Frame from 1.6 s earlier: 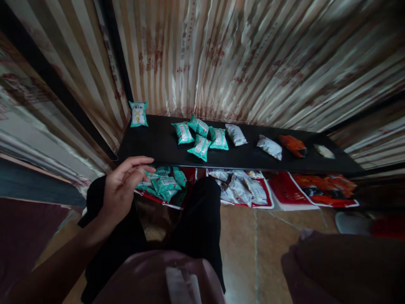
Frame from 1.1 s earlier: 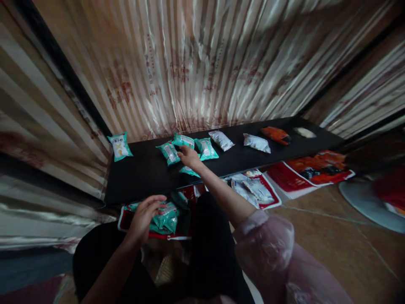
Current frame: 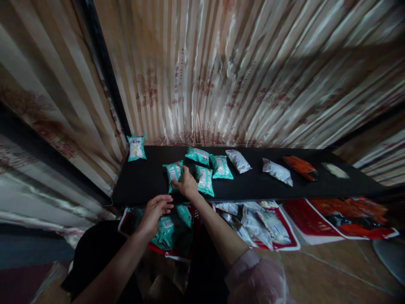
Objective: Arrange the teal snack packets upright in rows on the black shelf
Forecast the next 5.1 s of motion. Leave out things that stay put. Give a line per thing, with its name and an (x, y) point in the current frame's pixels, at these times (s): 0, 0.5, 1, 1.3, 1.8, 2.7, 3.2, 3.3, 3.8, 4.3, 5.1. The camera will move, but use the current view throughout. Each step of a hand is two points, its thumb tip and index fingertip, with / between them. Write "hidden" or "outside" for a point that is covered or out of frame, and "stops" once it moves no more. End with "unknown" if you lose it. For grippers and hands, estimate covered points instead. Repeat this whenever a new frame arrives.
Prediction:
teal snack packet: (173, 175) (167, 188) (165, 201) (161, 204) (159, 205) (160, 197) (158, 183) (158, 181) (152, 180) (142, 172) (140, 162)
left hand: (170, 200)/(171, 198) (159, 208)/(157, 198) (160, 215)/(161, 208) (162, 213)/(164, 210) (165, 214)/(166, 207) (156, 201)/(157, 196) (153, 187)/(154, 184) (152, 185)/(153, 182) (149, 181)/(151, 181) (140, 173)/(142, 174) (138, 172)/(134, 166)
right hand: (174, 180)/(182, 167) (166, 198)/(178, 179) (165, 213)/(175, 188) (164, 217)/(170, 193) (168, 219)/(164, 200) (165, 204)/(166, 195) (162, 189)/(164, 181) (161, 186)/(163, 179) (155, 185)/(157, 179) (144, 179)/(146, 173) (143, 170)/(144, 165)

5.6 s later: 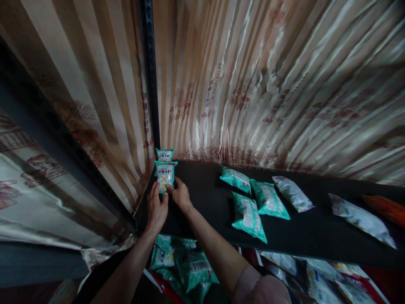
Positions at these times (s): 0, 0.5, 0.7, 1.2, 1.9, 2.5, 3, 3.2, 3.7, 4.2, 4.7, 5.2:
teal snack packet: (249, 217) (249, 217) (249, 217) (249, 217) (249, 217) (249, 217) (247, 215) (243, 215) (227, 220) (216, 234) (207, 245) (207, 272)
left hand: (166, 194)/(162, 182) (164, 192)/(160, 181) (164, 191)/(161, 182) (163, 191)/(161, 181) (168, 193)/(166, 183) (200, 212)/(203, 202) (226, 237)/(228, 222) (230, 243)/(230, 223) (226, 241)/(224, 222) (212, 259)/(209, 238) (203, 261)/(197, 241) (199, 292)/(192, 259)
right hand: (168, 186)/(170, 177) (167, 182)/(170, 173) (167, 181)/(170, 172) (165, 180)/(170, 171) (175, 188)/(178, 180) (214, 203)/(208, 193) (258, 220)/(258, 210) (256, 225)/(257, 214) (238, 236)/(238, 221) (227, 255)/(228, 235) (216, 265)/(221, 240) outside/(222, 269)

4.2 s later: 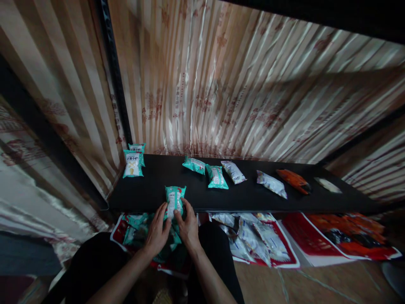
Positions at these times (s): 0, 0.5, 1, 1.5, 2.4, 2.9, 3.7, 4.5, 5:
teal snack packet: (175, 202) (167, 210) (164, 225) (169, 234) (173, 238) (173, 241) (170, 210) (156, 206) (168, 203)
left hand: (168, 216)/(169, 204) (161, 217)/(159, 207) (156, 233)/(154, 218) (162, 243)/(160, 225) (166, 246)/(164, 228) (165, 252)/(164, 232) (163, 215)/(161, 206) (148, 202)/(153, 206) (158, 201)/(156, 196)
right hand: (179, 211)/(183, 200) (170, 218)/(177, 204) (166, 239)/(173, 218) (172, 250)/(179, 225) (176, 256)/(185, 232) (176, 261)/(184, 237) (173, 225)/(180, 207) (161, 211)/(161, 202) (171, 207)/(173, 198)

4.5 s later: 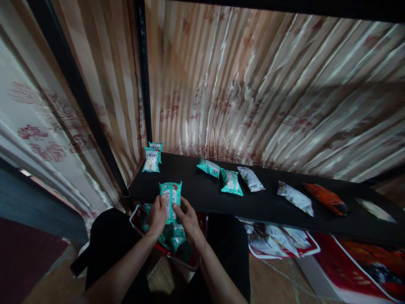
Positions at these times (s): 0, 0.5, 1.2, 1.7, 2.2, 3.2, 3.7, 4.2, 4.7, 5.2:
teal snack packet: (170, 200) (181, 200) (179, 200) (169, 194) (165, 191) (165, 194) (160, 197) (156, 198) stops
left hand: (164, 196)/(167, 200) (172, 196)/(171, 191) (164, 197)/(166, 192) (153, 195)/(155, 189) (150, 196)/(152, 189) (157, 195)/(157, 188) (166, 196)/(162, 190) (162, 197)/(161, 192) (158, 199)/(159, 194) (153, 198)/(156, 194)
right hand: (175, 205)/(175, 197) (184, 203)/(186, 196) (183, 204)/(187, 196) (171, 198)/(176, 190) (166, 195)/(171, 186) (169, 198)/(170, 190) (170, 202)/(166, 194) (165, 202)/(160, 193) (163, 203)/(160, 196) (160, 202)/(160, 197)

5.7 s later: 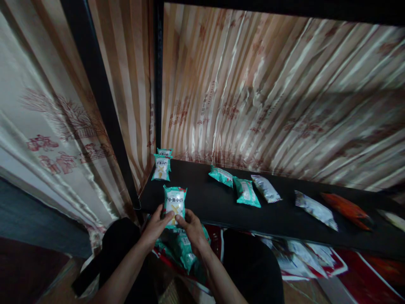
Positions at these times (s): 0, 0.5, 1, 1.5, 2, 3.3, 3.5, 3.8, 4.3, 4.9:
teal snack packet: (174, 206) (169, 198) (168, 190) (163, 185) (161, 182) (159, 179) stops
left hand: (173, 211)/(171, 204) (167, 206)/(163, 199) (162, 199)/(159, 192) (156, 193)/(153, 186) (158, 195)/(154, 183) (159, 195)/(156, 183) (158, 194)/(156, 182) (156, 193)/(154, 180) stops
right hand: (176, 215)/(177, 211) (172, 205)/(171, 201) (167, 196)/(168, 195) (163, 190)/(163, 190) (162, 187)/(162, 185) (164, 179)/(171, 172) (161, 178)/(166, 171) (161, 177)/(168, 169) (159, 173)/(166, 165) (169, 165)/(171, 163)

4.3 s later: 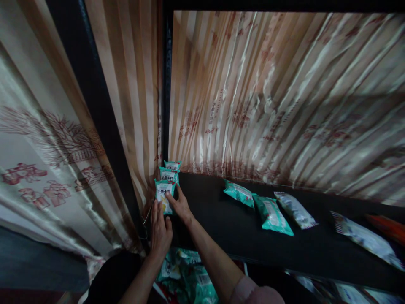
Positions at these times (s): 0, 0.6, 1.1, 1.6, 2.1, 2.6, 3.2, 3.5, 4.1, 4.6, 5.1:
teal snack packet: hidden hidden hidden hidden (204, 294) (204, 294) (204, 286) (204, 286) (204, 297) (210, 301) (212, 296)
left hand: (166, 217)/(162, 201) (166, 217)/(160, 201) (165, 215)/(160, 200) (166, 214)/(160, 199) (168, 225)/(165, 208) (191, 288)/(189, 271) (197, 301)/(190, 270) (191, 292)/(193, 266) (190, 298)/(191, 269) (194, 301)/(196, 271) (198, 290)/(191, 277)
right hand: (168, 193)/(174, 182) (179, 183)/(180, 179) unknown

